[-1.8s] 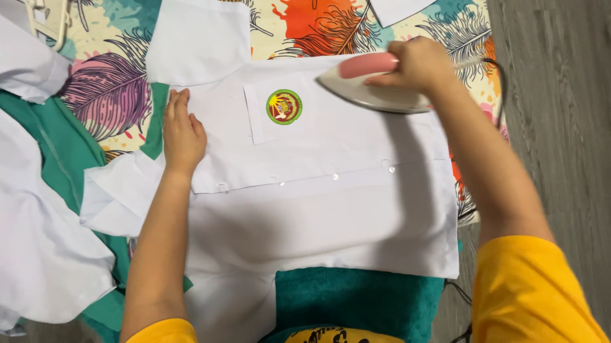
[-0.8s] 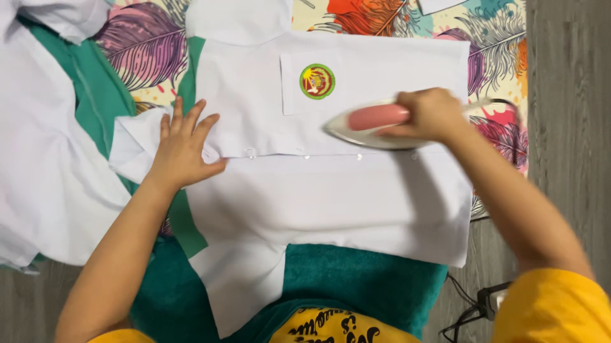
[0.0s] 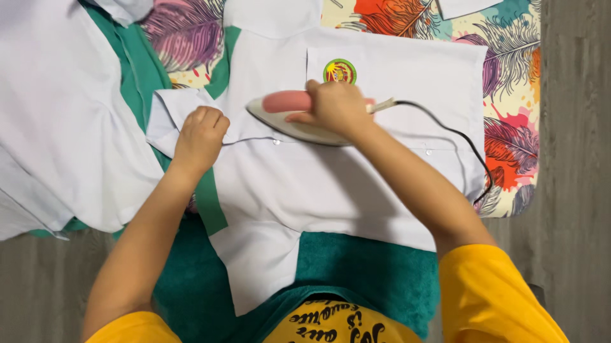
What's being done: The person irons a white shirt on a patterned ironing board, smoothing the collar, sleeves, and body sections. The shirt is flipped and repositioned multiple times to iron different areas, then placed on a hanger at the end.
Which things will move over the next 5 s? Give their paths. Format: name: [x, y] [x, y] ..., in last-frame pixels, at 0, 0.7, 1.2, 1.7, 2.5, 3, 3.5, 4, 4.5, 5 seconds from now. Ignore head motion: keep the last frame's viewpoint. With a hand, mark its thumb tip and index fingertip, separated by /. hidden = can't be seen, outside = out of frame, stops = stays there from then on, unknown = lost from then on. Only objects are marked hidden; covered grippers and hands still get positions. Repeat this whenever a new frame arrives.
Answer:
white iron with pink handle: [304, 116] [303, 124] [309, 131] [343, 124] [407, 126] [513, 128] [442, 99] [492, 102] [486, 112] [515, 114]
left hand: [221, 131]/[224, 127] [216, 137]/[223, 130] [226, 146]/[221, 134] [254, 132]/[227, 118] [306, 122]/[286, 93] [318, 127]/[296, 91] [352, 147]/[338, 101] [353, 146]/[340, 99] [361, 128]/[349, 87] [334, 113]/[324, 80]
right hand: [294, 122]/[320, 102] [292, 130]/[314, 107] [297, 139]/[318, 116] [333, 131]/[352, 108] [401, 129]/[425, 113] [507, 112]/[536, 111] [442, 83]/[469, 79] [500, 75]/[529, 79] [498, 97]/[518, 99] [516, 94]/[549, 98]

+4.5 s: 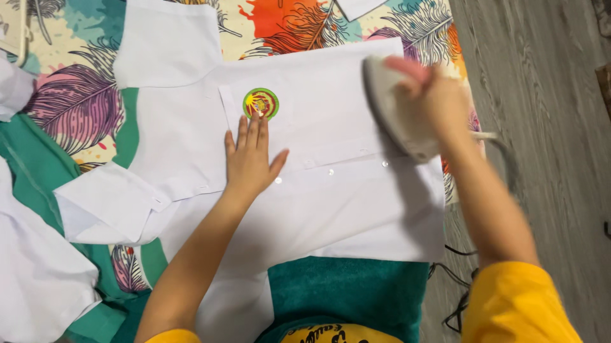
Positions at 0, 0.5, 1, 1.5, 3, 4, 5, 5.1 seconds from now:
white iron with pink handle: [403, 105] [433, 97] [263, 99] [245, 82] [424, 75] [191, 138] [268, 150] [267, 154]
left hand: [287, 154]/[261, 117] [256, 146]/[235, 116] [213, 141]/[173, 114] [219, 146]/[169, 117] [203, 165]/[152, 118] [122, 129]/[118, 139] [117, 131]/[109, 139] [118, 134]/[106, 139]
right hand: [407, 88]/[428, 84] [427, 77]/[459, 74] [251, 102]/[274, 76] [235, 85]/[259, 57] [410, 62]/[441, 51] [192, 145]/[209, 117] [272, 158]/[289, 134] [269, 162]/[285, 136]

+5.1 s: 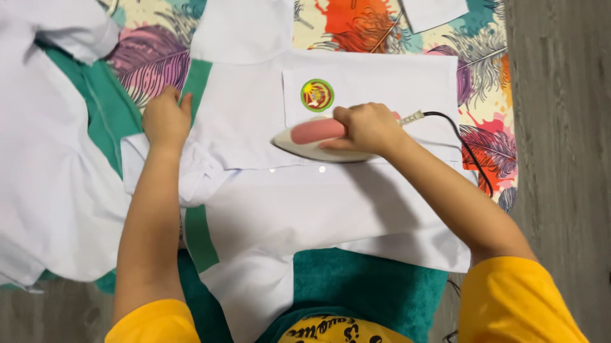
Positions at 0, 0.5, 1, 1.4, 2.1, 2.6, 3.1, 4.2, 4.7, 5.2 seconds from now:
white iron with pink handle: [327, 139] [376, 111] [462, 95] [448, 131] [560, 133] [378, 76] [352, 63] [537, 176] [538, 186] [540, 195]
white shirt with green trim and badge: [317, 167] [330, 150] stops
left hand: [189, 95]/[177, 97] [292, 103]/[263, 73] [291, 102]/[259, 72] [289, 104]/[257, 72] [293, 122]/[269, 87] [346, 135]/[307, 93] [347, 136]/[309, 92] [336, 135]/[306, 91] [254, 114]/[225, 86] [223, 82]/[194, 56]
right hand: [328, 146]/[347, 126] [378, 95]/[406, 86] [474, 68]/[502, 72] [470, 108]/[494, 113] [580, 131]/[609, 135] [385, 66]/[401, 53] [365, 54]/[377, 35] [550, 179]/[560, 192] [544, 189]/[561, 203] [532, 193]/[550, 201]

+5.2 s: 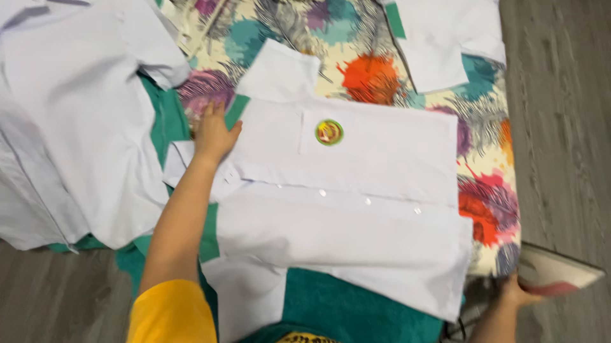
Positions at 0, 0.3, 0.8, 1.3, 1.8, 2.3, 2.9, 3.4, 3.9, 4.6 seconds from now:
white iron with pink handle: [556, 272] [551, 276] [550, 253] stops
white shirt with green trim and badge: [325, 189] [325, 189] [325, 189] [325, 189] [325, 189] [321, 184] [352, 197] [364, 192] [383, 179] [329, 150]
white plastic hanger: [205, 17] [205, 17] outside [228, 103] [292, 185] [333, 152] [277, 114] [384, 154] [414, 154] [357, 179]
left hand: [240, 125]/[221, 104] [222, 74]/[206, 52] [222, 60]/[214, 58] [237, 140]/[230, 143] [195, 159]/[169, 155] [185, 156]/[183, 156] [279, 87]/[289, 89] [226, 130]/[231, 122] [377, 149]/[390, 146] [232, 125]/[176, 116]
right hand: [538, 263]/[560, 274] [543, 228]/[563, 231] [266, 89]/[263, 74] [309, 90]/[315, 54] [340, 161]/[343, 155] [385, 157]/[394, 155] [304, 139]/[325, 97] [518, 96]/[499, 81] [511, 102]/[500, 80] [465, 163]/[486, 122]

